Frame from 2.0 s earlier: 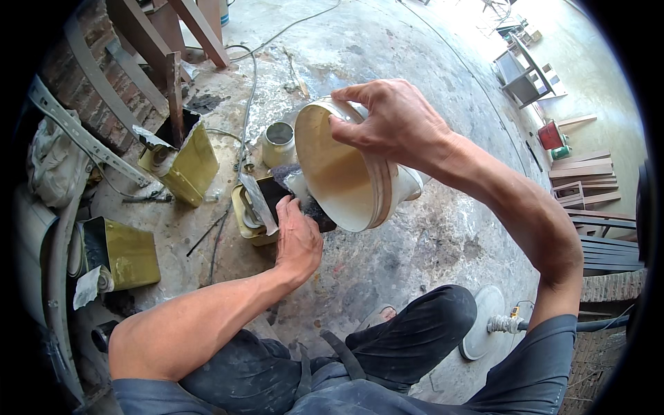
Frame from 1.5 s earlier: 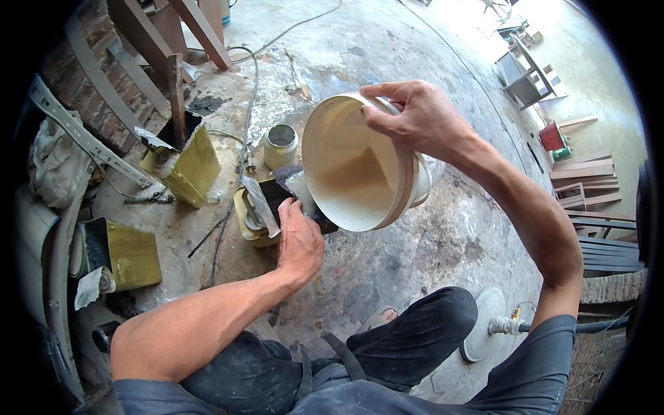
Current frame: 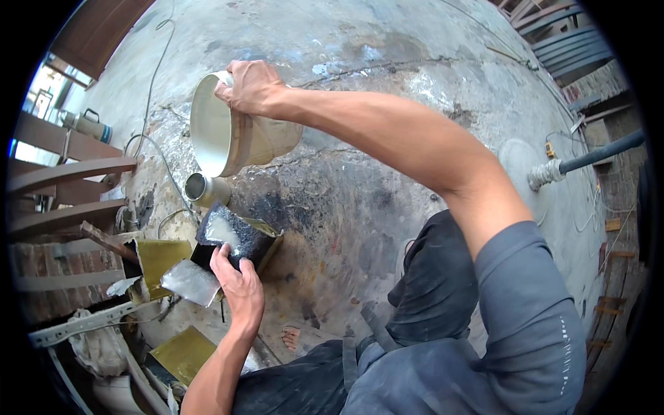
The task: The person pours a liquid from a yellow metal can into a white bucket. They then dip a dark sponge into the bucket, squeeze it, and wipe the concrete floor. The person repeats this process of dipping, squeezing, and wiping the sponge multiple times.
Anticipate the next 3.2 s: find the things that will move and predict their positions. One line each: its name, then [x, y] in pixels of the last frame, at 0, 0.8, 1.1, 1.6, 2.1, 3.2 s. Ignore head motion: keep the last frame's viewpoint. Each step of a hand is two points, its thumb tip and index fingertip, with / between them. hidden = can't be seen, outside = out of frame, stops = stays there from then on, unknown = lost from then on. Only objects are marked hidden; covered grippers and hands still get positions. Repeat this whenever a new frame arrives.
white plastic bucket: [241, 127] [283, 124] [298, 116] [293, 120] stops
left hand: [240, 262]/[224, 247] [245, 274]/[220, 254] [257, 269]/[225, 249] [258, 262]/[228, 248] stops
right hand: [217, 87]/[233, 77] [305, 97]/[309, 93] [291, 111]/[293, 88] [209, 212]/[219, 213] [220, 206]/[215, 204] [221, 209]/[215, 211]

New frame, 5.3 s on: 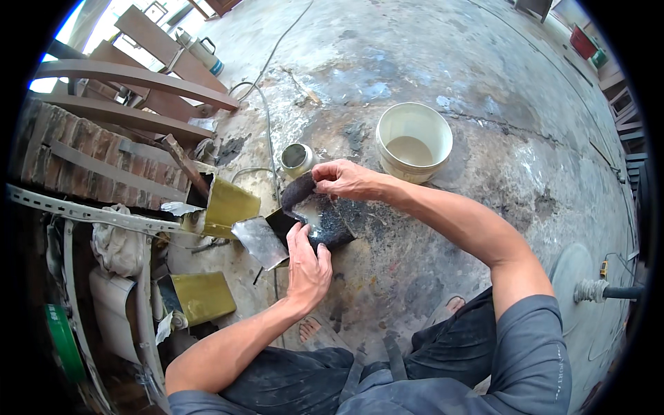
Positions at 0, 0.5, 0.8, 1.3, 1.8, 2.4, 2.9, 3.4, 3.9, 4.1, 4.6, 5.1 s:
dark rectangular sponge pad: [315, 212] [315, 212] [317, 212] [315, 211] [317, 211] [318, 209] [370, 197] [534, 104] [483, 159] [482, 158] [514, 137] [531, 145]
left hand: [320, 247]/[305, 226] [319, 249]/[304, 225] [315, 251]/[304, 225] [314, 249]/[311, 233] [315, 248]/[312, 237] [315, 244]/[313, 235] [359, 234]/[360, 227] [511, 159]/[513, 138] [337, 294]/[335, 277] [339, 298]/[336, 283] [343, 287]/[340, 279] [360, 291]/[356, 285]
right hand: [316, 189]/[313, 189] [315, 187]/[313, 187] [314, 186]/[312, 186] [314, 186]/[309, 185] [315, 186]/[307, 181] [318, 185]/[311, 184] [375, 169]/[365, 161] [544, 96]/[537, 86] [476, 180]/[481, 169] [464, 177]/[474, 170] [526, 136]/[523, 139] [547, 133]/[544, 138]

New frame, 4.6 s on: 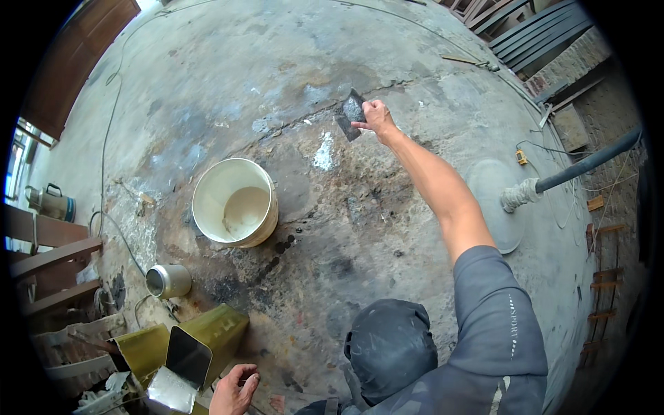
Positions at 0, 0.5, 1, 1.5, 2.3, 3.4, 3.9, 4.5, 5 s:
dark rectangular sponge pad: [351, 114] [370, 115] [375, 92] [374, 153] [327, 144] [307, 217] [263, 274] [208, 344] [202, 338]
left hand: [259, 380]/[255, 372] [274, 377]/[271, 369] [267, 381]/[268, 378] [276, 378]/[274, 371] [283, 394]/[280, 386] [280, 357]/[272, 337] [263, 341]/[234, 311] [214, 360]/[214, 355] [212, 363]/[180, 350]
right hand: [363, 105]/[362, 110] [383, 91]/[382, 96] [375, 135]/[372, 124] [390, 144]/[391, 149] [334, 180]/[332, 175] [307, 193]/[307, 192] [250, 260]/[254, 254] [168, 316]/[175, 308] [165, 313]/[164, 302]

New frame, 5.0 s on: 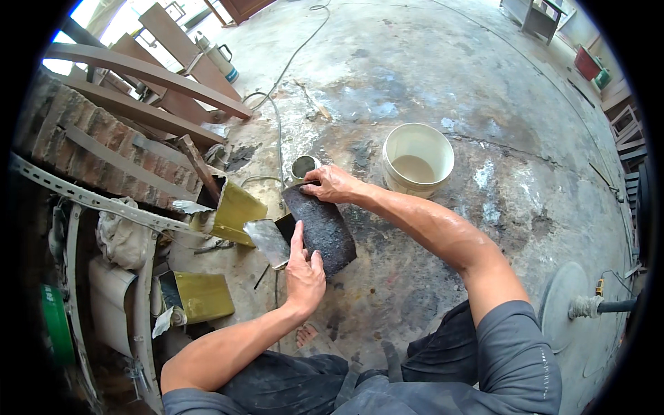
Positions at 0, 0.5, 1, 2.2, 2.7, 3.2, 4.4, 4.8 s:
white plastic bucket: [417, 160] [417, 160] [417, 160] [417, 160] [416, 161] [432, 150] [337, 173] [319, 179]
left hand: [316, 252]/[298, 222] [325, 257]/[310, 240] [332, 248]/[319, 234] [330, 244]/[313, 233] [325, 245]/[314, 233] [325, 246]/[317, 232] [336, 246]/[324, 230] [335, 247]/[325, 230]
right hand: [304, 190]/[305, 184] [331, 206]/[309, 201] [347, 219]/[321, 212] [375, 211]/[372, 194] [428, 173]/[428, 177] [457, 177]/[463, 173] [371, 200]/[396, 168] [359, 214]/[380, 177]

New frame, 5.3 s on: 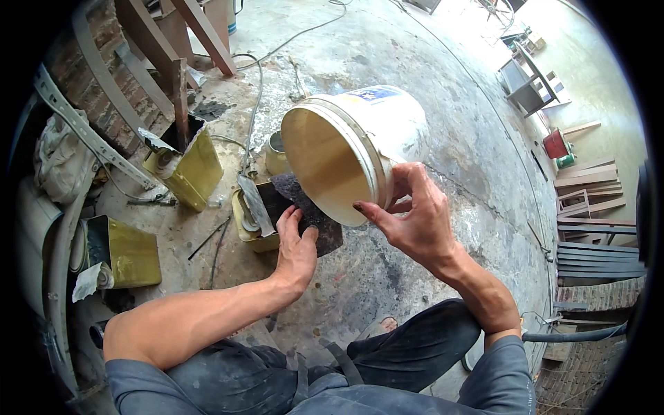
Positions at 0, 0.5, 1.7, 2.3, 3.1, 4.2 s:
white plastic bucket: [352, 151] [351, 152] [334, 140] [413, 143] [408, 188] [431, 176]
dark rectangular sponge pad: [309, 215] [309, 216] [318, 225] [304, 213] stops
left hand: [312, 228]/[298, 210] [311, 227]/[300, 211] [309, 229]/[303, 210] [299, 231]/[294, 217] [292, 230]/[293, 215] [294, 228]/[288, 211]
right hand: [363, 206]/[392, 175] [358, 216]/[385, 185] [355, 229]/[375, 194] [406, 194]/[425, 179] [404, 217]/[405, 214] [431, 212]/[444, 205]

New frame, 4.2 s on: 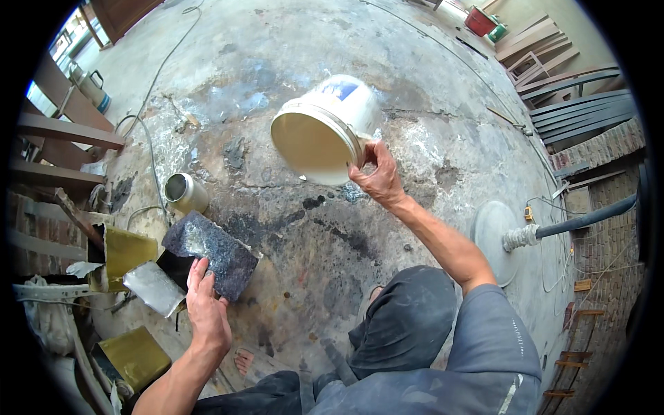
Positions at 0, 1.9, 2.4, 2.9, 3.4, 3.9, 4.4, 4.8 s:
white plastic bucket: [326, 129] [314, 164] stops
dark rectangular sponge pad: [211, 254] [214, 243] [224, 239] [438, 165] [431, 231] [426, 221] [422, 208] [488, 113]
left hand: [209, 276]/[203, 258] [215, 268]/[208, 251] [210, 270]/[212, 253] [415, 193]/[412, 174] [318, 309]/[316, 286] [310, 321]/[314, 300] [297, 313]/[296, 297] [299, 306]/[299, 293]
right hand: [351, 166]/[362, 150] [197, 212]/[198, 209] [221, 205]/[220, 201] [465, 136]/[456, 125] [421, 243]/[419, 232] [431, 232]/[450, 215] [431, 203]/[435, 201] [508, 115]/[512, 104]

